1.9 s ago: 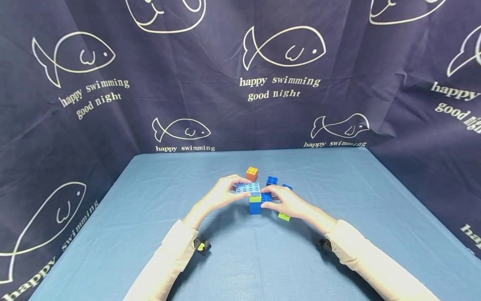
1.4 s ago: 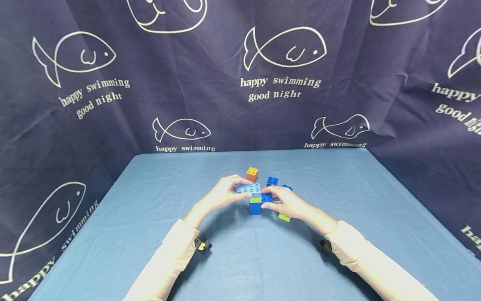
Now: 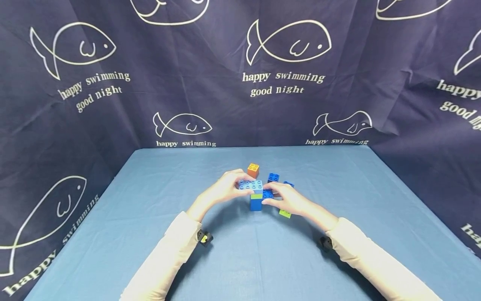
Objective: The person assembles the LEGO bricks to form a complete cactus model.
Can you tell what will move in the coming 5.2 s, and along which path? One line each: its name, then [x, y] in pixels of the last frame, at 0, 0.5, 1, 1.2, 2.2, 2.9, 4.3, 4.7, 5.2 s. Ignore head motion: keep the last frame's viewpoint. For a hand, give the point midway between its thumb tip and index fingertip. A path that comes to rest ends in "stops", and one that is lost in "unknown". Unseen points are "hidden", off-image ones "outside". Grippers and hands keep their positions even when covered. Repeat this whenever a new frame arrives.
right hand: [266, 197] [266, 197] [267, 197] [266, 197] [266, 197] [271, 197] [286, 211] stops

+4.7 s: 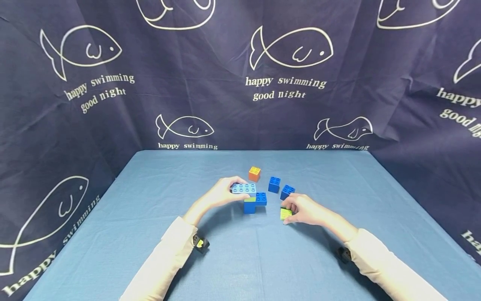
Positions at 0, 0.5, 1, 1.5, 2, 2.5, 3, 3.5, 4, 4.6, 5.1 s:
lime green flat brick: [286, 214] [284, 211] [284, 207] [283, 206] [280, 201] [273, 197] [266, 195] stops
right hand: [288, 215] [287, 214] [287, 209] [286, 208] [284, 202] [277, 199] [270, 198] stops

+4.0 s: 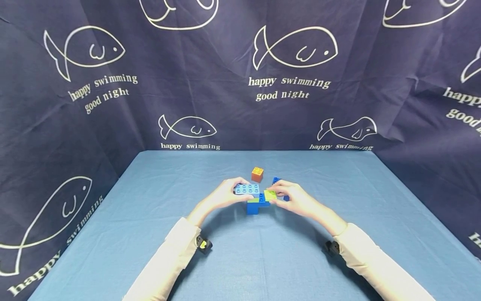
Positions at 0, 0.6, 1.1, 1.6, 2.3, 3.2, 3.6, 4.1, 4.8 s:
right hand: [273, 198] [273, 198] [273, 198] [273, 199] [273, 199] [276, 198] [283, 193] [289, 188] [292, 189]

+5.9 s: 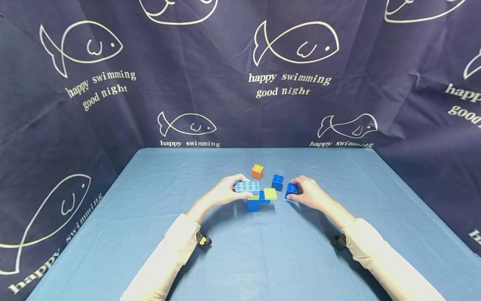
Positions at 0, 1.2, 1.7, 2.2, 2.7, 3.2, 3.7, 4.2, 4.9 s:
dark blue square brick: [292, 191] [293, 192] [293, 190] [293, 186] [290, 185] [286, 184] [282, 186] [279, 188] [277, 187]
right hand: [295, 190] [297, 192] [296, 189] [297, 185] [294, 184] [289, 184] [285, 186] [282, 187] [280, 187]

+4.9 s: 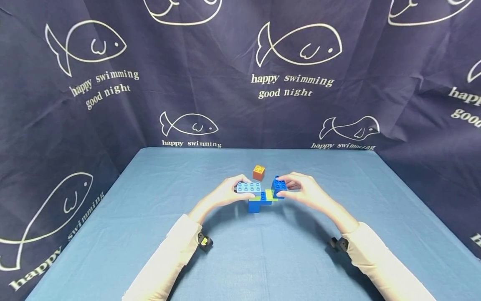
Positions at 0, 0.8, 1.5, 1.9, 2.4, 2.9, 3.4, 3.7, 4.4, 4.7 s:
right hand: [282, 188] [282, 187] [281, 188] [281, 188] [286, 187] [291, 190] [291, 182] [290, 178] [285, 179] [285, 179]

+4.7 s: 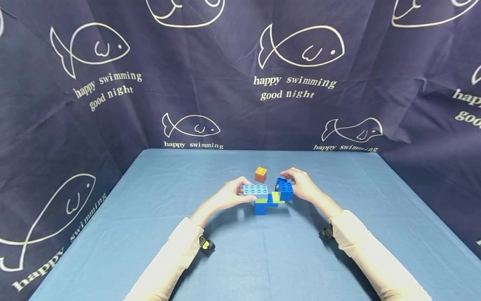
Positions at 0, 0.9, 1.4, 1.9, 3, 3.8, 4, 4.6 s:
dark blue square brick: [280, 181] [280, 182] [280, 184] [281, 182] [286, 176] [287, 170] [284, 169] [276, 170]
right hand: [287, 181] [286, 185] [287, 186] [288, 184] [291, 176] [290, 169] [289, 168] [281, 169]

